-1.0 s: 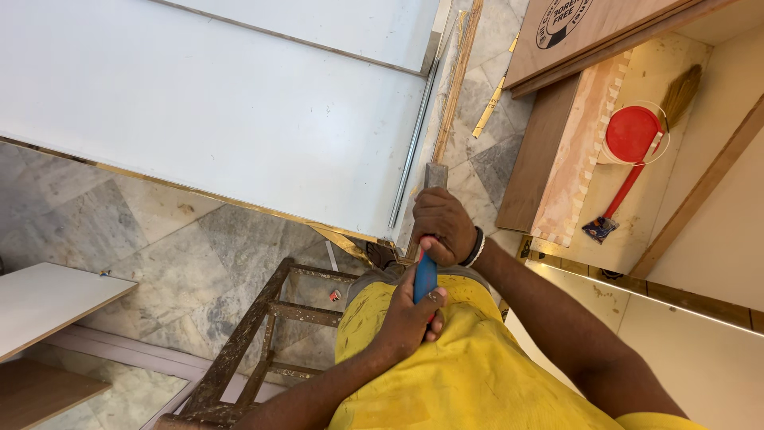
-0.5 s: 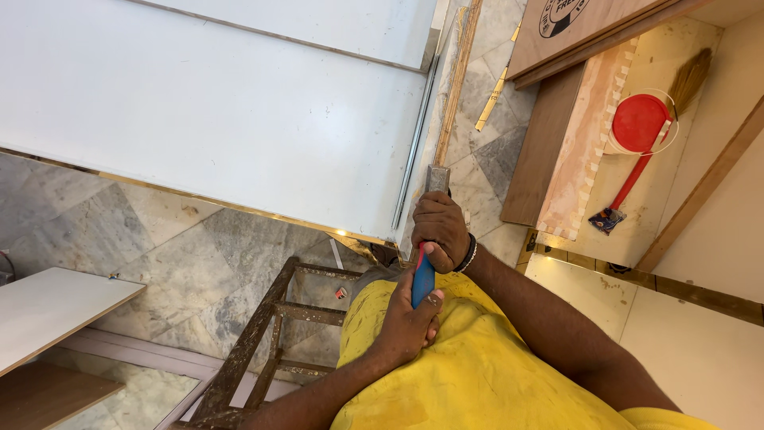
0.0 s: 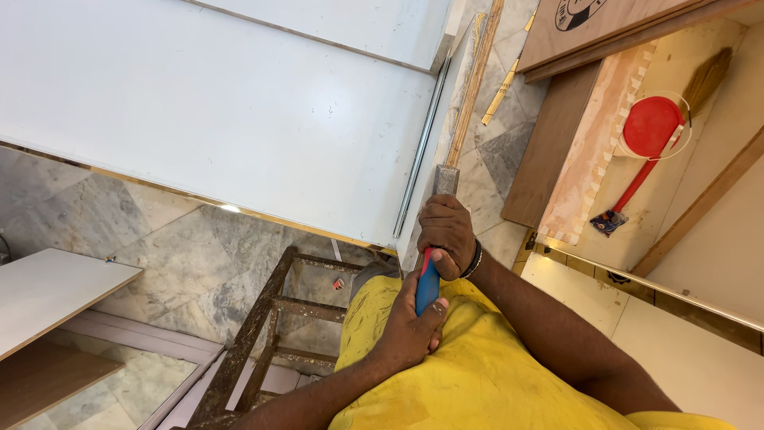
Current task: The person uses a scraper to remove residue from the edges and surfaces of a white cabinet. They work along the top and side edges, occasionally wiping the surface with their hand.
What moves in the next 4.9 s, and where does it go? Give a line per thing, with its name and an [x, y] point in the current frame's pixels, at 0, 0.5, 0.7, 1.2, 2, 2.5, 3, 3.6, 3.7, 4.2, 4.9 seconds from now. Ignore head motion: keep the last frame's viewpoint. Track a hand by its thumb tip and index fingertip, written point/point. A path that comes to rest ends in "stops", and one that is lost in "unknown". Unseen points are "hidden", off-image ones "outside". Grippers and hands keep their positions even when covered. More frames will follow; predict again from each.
metal scraper with blue and red handle: [436, 241] [442, 236] [446, 233] [446, 202] [453, 232] [474, 218] [489, 197] [475, 172] [473, 177] [478, 166] [482, 172]
left hand: [444, 300]/[434, 269] [449, 299]/[439, 269] [455, 292]/[446, 263] [456, 257]/[448, 238] [460, 289]/[449, 260] [481, 279]/[467, 252] [499, 260]/[482, 233] [482, 229]/[470, 206] [481, 234]/[469, 210] [485, 225]/[472, 202] [489, 228]/[474, 207]
right hand: [429, 252]/[428, 250] [438, 249]/[435, 247] [443, 242]/[439, 241] [447, 207]/[439, 211] [454, 239]/[446, 239] [468, 227]/[465, 227] [492, 202]/[483, 205] [475, 174]/[470, 181] [472, 180]/[468, 186] [485, 167]/[471, 174] [486, 170]/[473, 178]

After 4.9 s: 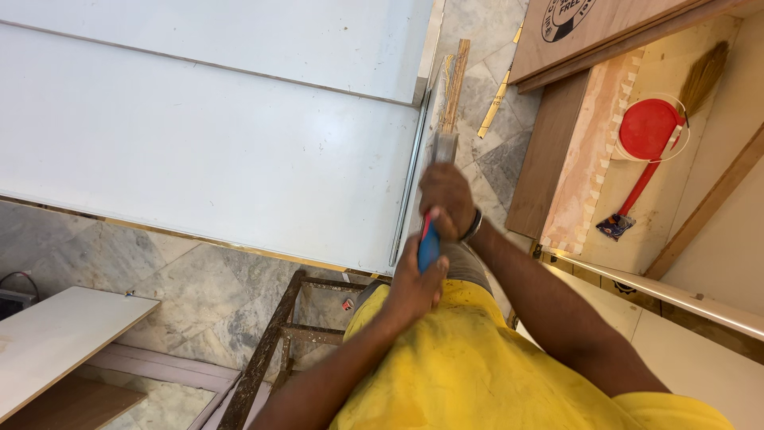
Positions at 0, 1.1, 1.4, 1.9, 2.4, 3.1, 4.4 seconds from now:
metal scraper with blue and red handle: [434, 205] [437, 198] [438, 195] [444, 187] [441, 189] [401, 150] [291, 186]
left hand: [445, 259]/[434, 237] [446, 248]/[436, 229] [448, 250]/[440, 227] [452, 244]/[436, 221] [448, 243]/[441, 225] [420, 213]/[391, 173] [349, 351]/[350, 360]
right hand: [431, 207]/[426, 212] [435, 196]/[430, 203] [433, 199]/[432, 204] [439, 194]/[436, 198] [432, 194]/[435, 196] [411, 160]/[423, 120] [277, 192]/[288, 187]

